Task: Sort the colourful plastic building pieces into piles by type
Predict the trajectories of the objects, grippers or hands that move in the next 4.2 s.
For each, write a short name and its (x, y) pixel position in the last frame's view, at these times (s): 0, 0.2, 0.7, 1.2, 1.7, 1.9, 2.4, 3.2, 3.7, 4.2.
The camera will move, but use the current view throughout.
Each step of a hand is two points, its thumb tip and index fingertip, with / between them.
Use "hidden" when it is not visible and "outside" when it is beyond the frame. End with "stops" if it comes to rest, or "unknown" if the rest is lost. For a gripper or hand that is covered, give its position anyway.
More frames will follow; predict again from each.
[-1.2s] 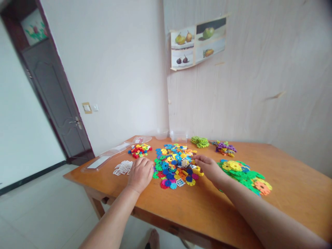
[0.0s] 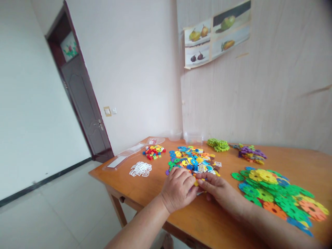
small yellow building block: (197, 183) (188, 173) (150, 148) (152, 148) (152, 148) hidden hidden hidden hidden hidden
left hand: (197, 187)/(195, 184) (187, 177)/(187, 173) (150, 149)/(149, 149) (152, 149)/(150, 150) (152, 149)/(151, 148) (153, 149)/(152, 149) (150, 148)/(151, 147) (173, 151)/(174, 150) (184, 158)/(187, 158) (195, 169)/(198, 165)
right hand: (199, 181)/(196, 182) (199, 186)/(200, 193) (199, 189)/(199, 197) (198, 188)/(199, 197) (198, 188)/(199, 197) (199, 188)/(200, 197) (199, 188)/(201, 197) (199, 190)/(198, 196) (202, 182)/(203, 187) (203, 183)/(204, 189)

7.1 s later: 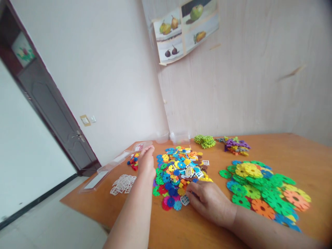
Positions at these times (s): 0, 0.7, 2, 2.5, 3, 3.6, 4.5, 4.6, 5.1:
yellow snowflake disc: hidden hidden hidden hidden hidden (181, 166) (198, 171) (206, 169) (234, 162)
left hand: (153, 147)/(153, 146) (173, 163)/(176, 158) (176, 161)/(177, 160) (172, 161)/(172, 158) (180, 170)/(183, 163) (176, 164)/(178, 162) (191, 169)/(191, 162) (186, 166)/(186, 161) (180, 169)/(184, 165)
right hand: (190, 194)/(190, 199) (190, 192)/(192, 197) (190, 191)/(192, 196) (190, 190)/(192, 195) (191, 191)/(192, 195) (194, 187)/(195, 192) (202, 176)/(198, 164) (205, 171)/(205, 163) (233, 163)/(233, 158)

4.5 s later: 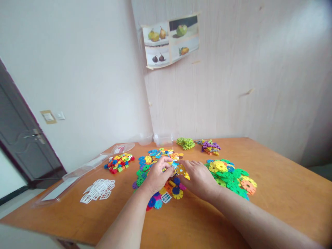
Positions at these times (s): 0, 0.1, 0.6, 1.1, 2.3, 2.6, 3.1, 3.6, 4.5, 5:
yellow snowflake disc: (178, 168) (185, 166) (207, 159) (212, 164) (216, 166) (216, 166) (216, 166) hidden hidden hidden
blue snowflake disc: hidden hidden hidden hidden (160, 162) (166, 164) (180, 174) (206, 157) (223, 170) (223, 170)
left hand: (173, 168)/(173, 162) (168, 166)/(168, 162) (162, 170)/(166, 166) (161, 172)/(165, 166) (157, 162)/(159, 160) (163, 162)/(164, 159) (180, 171)/(177, 163) (160, 163)/(161, 160) (158, 162)/(160, 163) (161, 161)/(162, 158)
right hand: (182, 175)/(179, 164) (185, 170)/(185, 163) (208, 162)/(208, 157) (217, 164)/(217, 162) (216, 160)/(218, 162) (195, 162)/(193, 161) (177, 180)/(177, 174) (205, 160)/(205, 156) (219, 164)/(222, 164) (222, 165)/(225, 167)

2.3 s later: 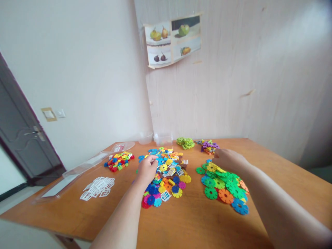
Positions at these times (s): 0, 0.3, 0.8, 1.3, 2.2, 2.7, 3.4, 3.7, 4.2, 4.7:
blue snowflake disc: (160, 160) (166, 162) (180, 173) (206, 157) (223, 169) (222, 169) (222, 167) (222, 167) hidden hidden
yellow snowflake disc: hidden hidden hidden hidden hidden (163, 161) (176, 173) (178, 174) (206, 155) (219, 163)
left hand: (157, 161)/(159, 159) (164, 161)/(164, 158) (180, 170)/(177, 162) (160, 162)/(161, 159) (158, 161)/(160, 162) (161, 159)/(162, 157) (177, 167)/(176, 162) (180, 168)/(179, 165) (161, 156)/(161, 156) (153, 156)/(153, 157)
right hand: (216, 160)/(217, 161) (195, 161)/(193, 160) (176, 178)/(177, 172) (205, 160)/(205, 156) (219, 164)/(222, 164) (221, 165)/(224, 167) (178, 180)/(173, 162) (177, 182)/(175, 169) (201, 156)/(201, 153) (220, 165)/(221, 165)

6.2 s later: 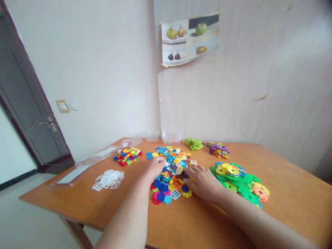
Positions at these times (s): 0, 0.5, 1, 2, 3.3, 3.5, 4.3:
left hand: (166, 162)/(167, 164) (165, 161)/(167, 162) (163, 158)/(166, 160) (153, 157)/(156, 158) (164, 158)/(165, 155) (166, 161)/(167, 155) (168, 157)/(167, 155)
right hand: (185, 179)/(183, 171) (180, 178)/(174, 168) (174, 168)/(167, 160) (171, 154)/(172, 152) (169, 159)/(169, 160) (168, 158)/(167, 158) (170, 156)/(172, 158)

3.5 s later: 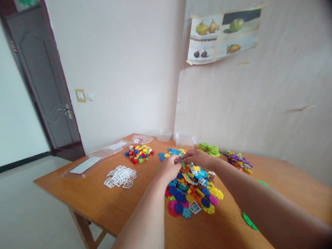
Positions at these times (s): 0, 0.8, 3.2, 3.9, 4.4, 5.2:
small blue building block: hidden hidden (130, 156) (122, 159) (127, 156) (135, 154)
left hand: (181, 165)/(182, 159) (186, 161)/(184, 159) (137, 149)/(136, 146) (128, 147)/(126, 150) (128, 149)/(126, 152) (174, 155)/(172, 156)
right hand: (185, 162)/(183, 162) (190, 161)/(191, 163) unknown

